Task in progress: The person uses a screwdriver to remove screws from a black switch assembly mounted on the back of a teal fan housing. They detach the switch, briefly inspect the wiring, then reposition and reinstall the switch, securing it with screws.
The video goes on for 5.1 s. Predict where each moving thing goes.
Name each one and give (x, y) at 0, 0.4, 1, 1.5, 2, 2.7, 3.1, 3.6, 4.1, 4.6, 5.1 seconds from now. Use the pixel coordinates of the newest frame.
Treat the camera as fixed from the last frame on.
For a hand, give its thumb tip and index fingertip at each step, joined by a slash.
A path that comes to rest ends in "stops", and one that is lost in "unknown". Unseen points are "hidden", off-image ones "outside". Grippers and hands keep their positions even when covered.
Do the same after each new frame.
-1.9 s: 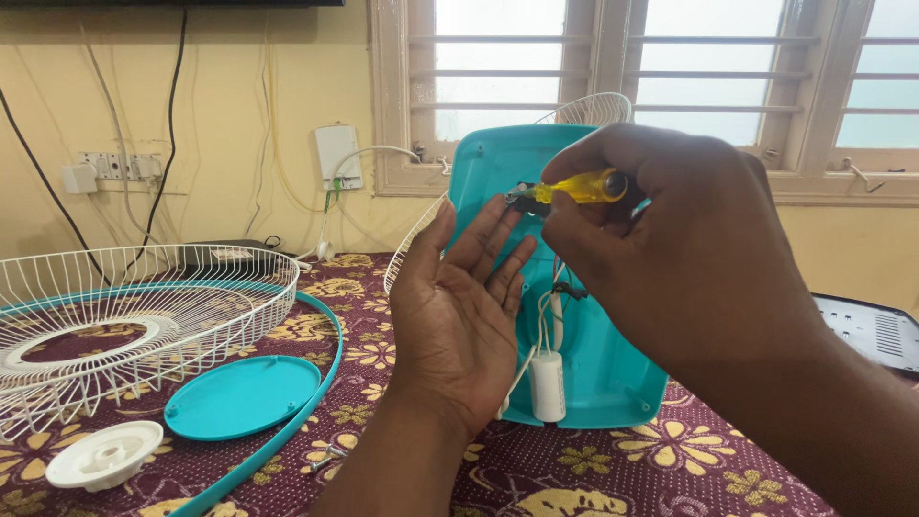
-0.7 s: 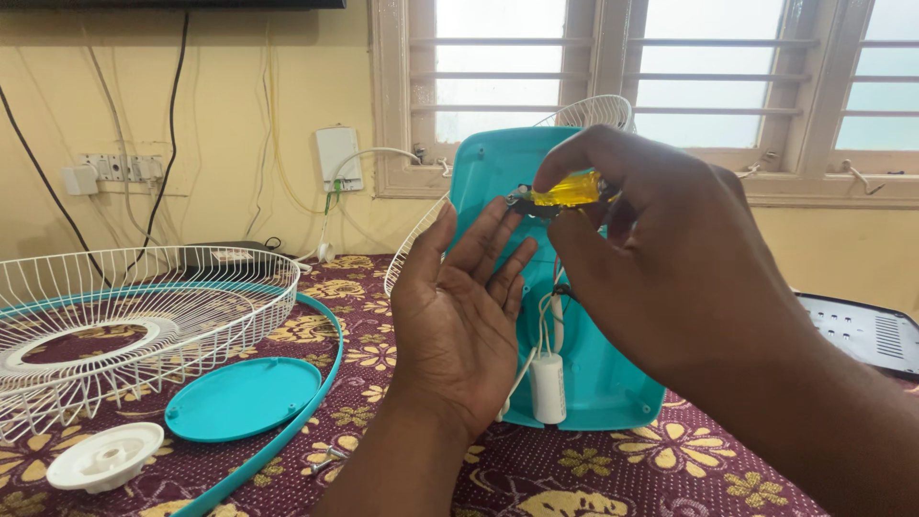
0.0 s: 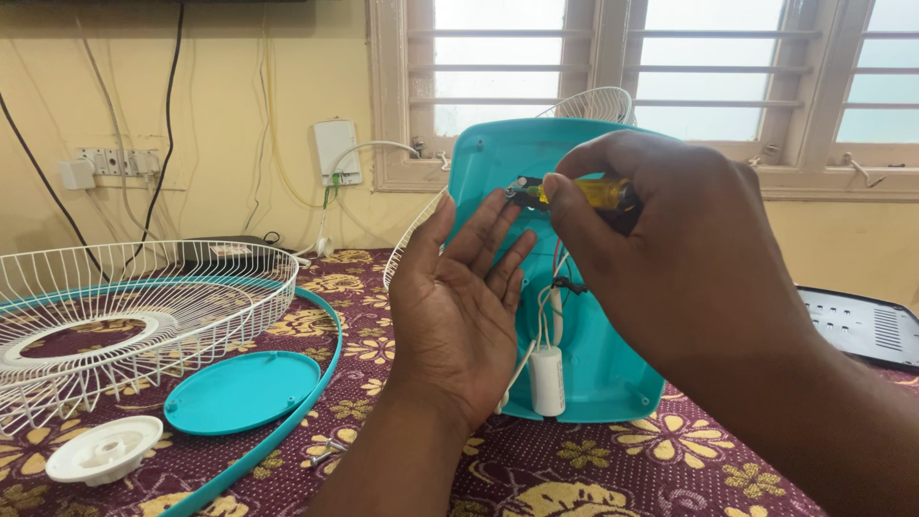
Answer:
right hand: (552, 188)/(569, 181) (551, 197)/(566, 183) (554, 185)/(560, 175) (549, 182)/(566, 170) (556, 203)/(575, 183) (551, 204)/(567, 193) (560, 211)/(580, 175) (551, 220)/(562, 180) (558, 178)/(572, 173) (556, 223)/(569, 182) (546, 204)/(547, 189)

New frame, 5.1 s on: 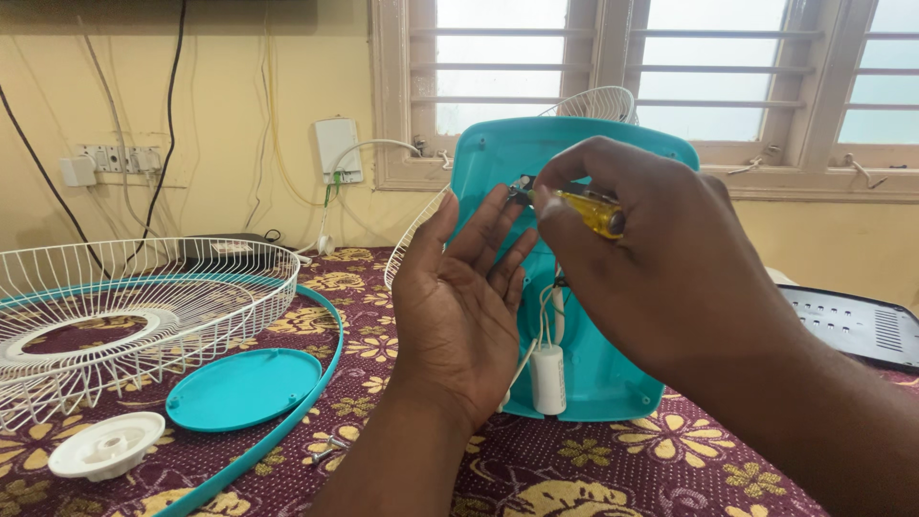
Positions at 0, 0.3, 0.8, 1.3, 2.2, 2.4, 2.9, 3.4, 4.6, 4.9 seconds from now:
left hand: (442, 200)/(514, 190) (441, 201)/(513, 191) (441, 198)/(513, 189) (439, 200)/(512, 190) (442, 198)/(514, 189) (445, 200)/(514, 190) (528, 240)/(513, 189) (512, 194)/(508, 184) stops
right hand: (550, 203)/(550, 188) (552, 190)/(562, 186) (553, 201)/(563, 188) (543, 231)/(539, 192) (558, 231)/(576, 196) (550, 235)/(558, 199) (563, 230)/(559, 197) (564, 225)/(565, 195) (562, 207)/(573, 184) (559, 222)/(555, 184)

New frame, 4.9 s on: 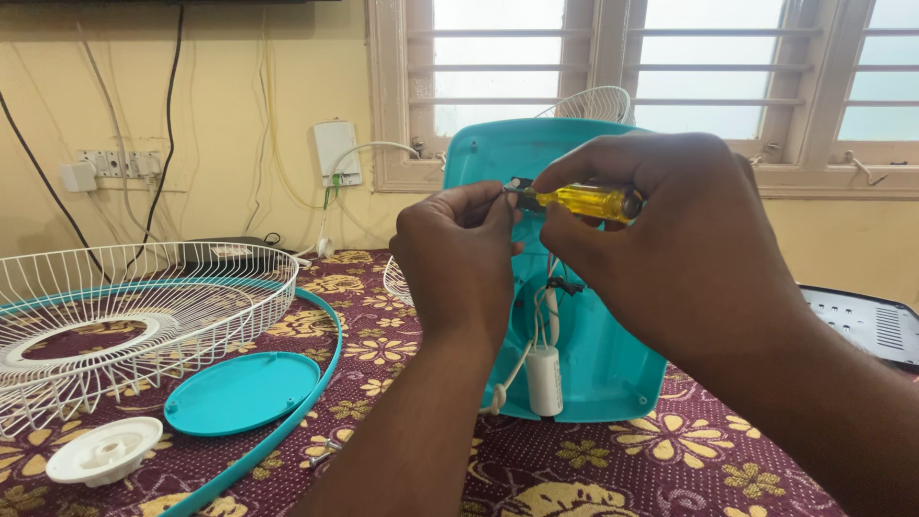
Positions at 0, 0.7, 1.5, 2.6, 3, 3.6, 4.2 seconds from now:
yellow-handled screwdriver: (577, 200) (587, 198) (569, 176) (584, 181) (566, 177) (564, 184) (560, 191)
right hand: (552, 221)/(548, 184) (557, 194)/(572, 178) (558, 201)/(567, 165) (549, 172)/(567, 157) (555, 198)/(571, 166) (537, 190)/(542, 157) (523, 215)/(529, 192)

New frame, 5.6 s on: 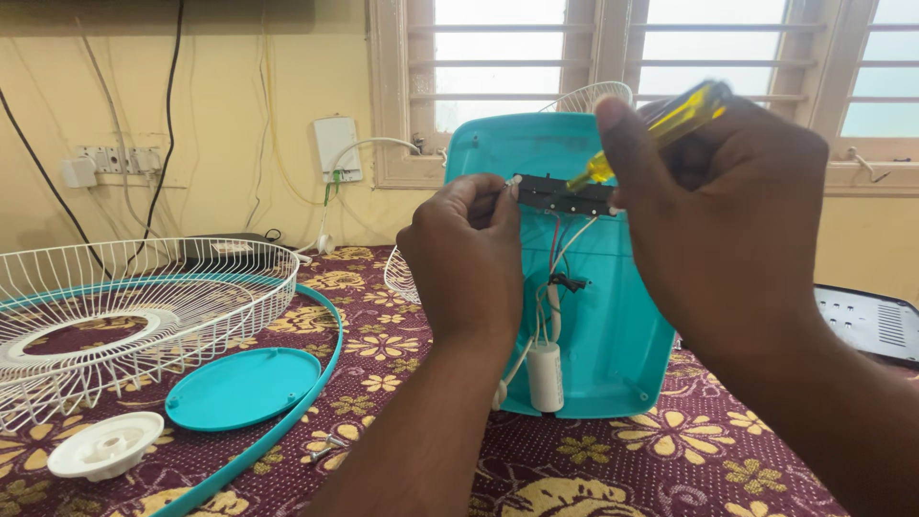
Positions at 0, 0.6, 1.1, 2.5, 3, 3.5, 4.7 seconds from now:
yellow-handled screwdriver: (649, 138) (613, 161) (612, 165) (613, 174) (633, 200) (628, 210) (633, 227)
left hand: (512, 185)/(502, 189) (511, 184)/(502, 185) (511, 185)/(502, 189) (513, 189)/(507, 201) (512, 192)/(507, 200) (510, 202)/(500, 204) (492, 208)/(486, 213)
right hand: (611, 117)/(620, 179) (575, 166)/(588, 162) (569, 170)/(588, 162) (573, 172)/(585, 174) (658, 116)/(632, 178) (650, 127)/(619, 199) (664, 132)/(627, 211)

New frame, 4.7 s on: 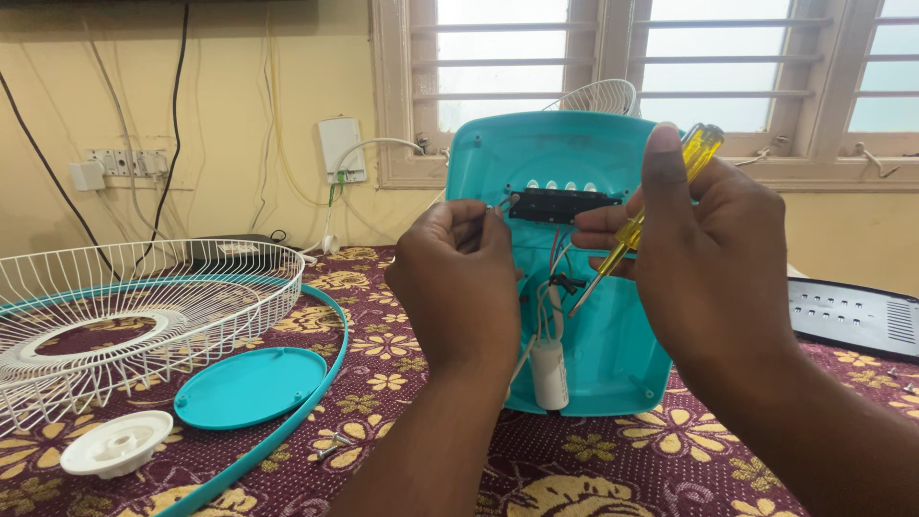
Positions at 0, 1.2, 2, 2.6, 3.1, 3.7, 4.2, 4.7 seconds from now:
yellow-handled screwdriver: (636, 225) (526, 308) (454, 412) (393, 488) (396, 488) stops
small silver screw: (492, 208) (420, 336) (331, 379) (280, 403) hidden hidden hidden hidden
left hand: (494, 209)/(488, 214) (421, 331)/(417, 342) (263, 397)/(265, 401) (289, 417)/(278, 406) (337, 461)/(336, 442) (348, 464)/(360, 446) (336, 467)/(362, 439) (335, 463)/(338, 450)
right hand: (665, 130)/(630, 210) (437, 354)/(434, 337) (389, 383)/(389, 395) (328, 516)/(380, 476) (370, 507)/(376, 460) (374, 514)/(382, 467) outside/(382, 473) (382, 477)/(383, 467)

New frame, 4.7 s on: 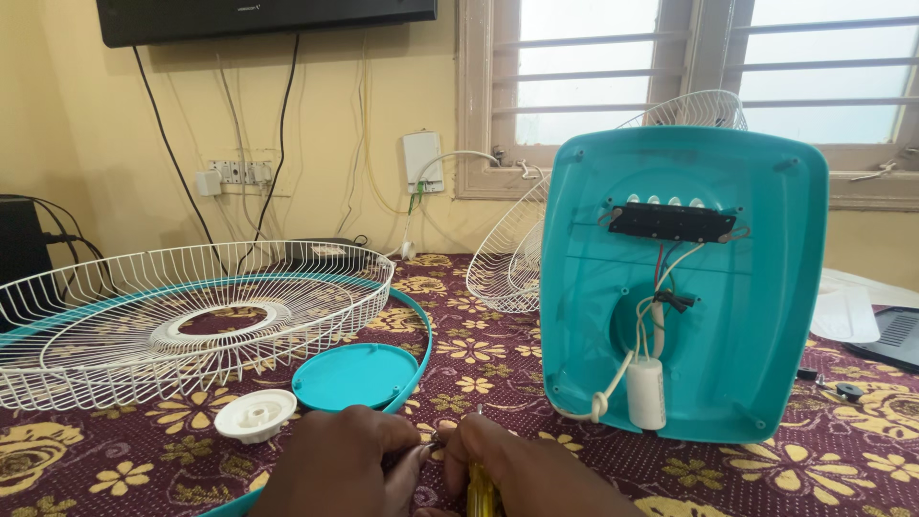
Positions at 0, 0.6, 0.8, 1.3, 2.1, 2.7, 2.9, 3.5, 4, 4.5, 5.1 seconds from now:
yellow-handled screwdriver: (480, 491) (481, 490) (482, 491) (521, 459) (630, 456) (773, 490) (772, 491) (763, 486) stops
left hand: (415, 463)/(416, 450) (415, 460)/(412, 452) (414, 459)/(411, 445) (445, 450)/(384, 345) (397, 414)/(345, 351) (474, 380)/(434, 325) (569, 312)/(523, 264) (622, 240)/(577, 213) (668, 285)/(595, 220) (685, 297)/(600, 224) (690, 294)/(628, 250)
right hand: (462, 482)/(461, 472) (423, 512)/(466, 482) (422, 511)/(463, 476) (466, 433)/(475, 430) (609, 447)/(601, 412) (793, 493)/(770, 458) (775, 485)/(749, 446) (779, 465)/(771, 434) (735, 247)/(751, 239) (717, 229)/(708, 238) (726, 215)/(722, 236)

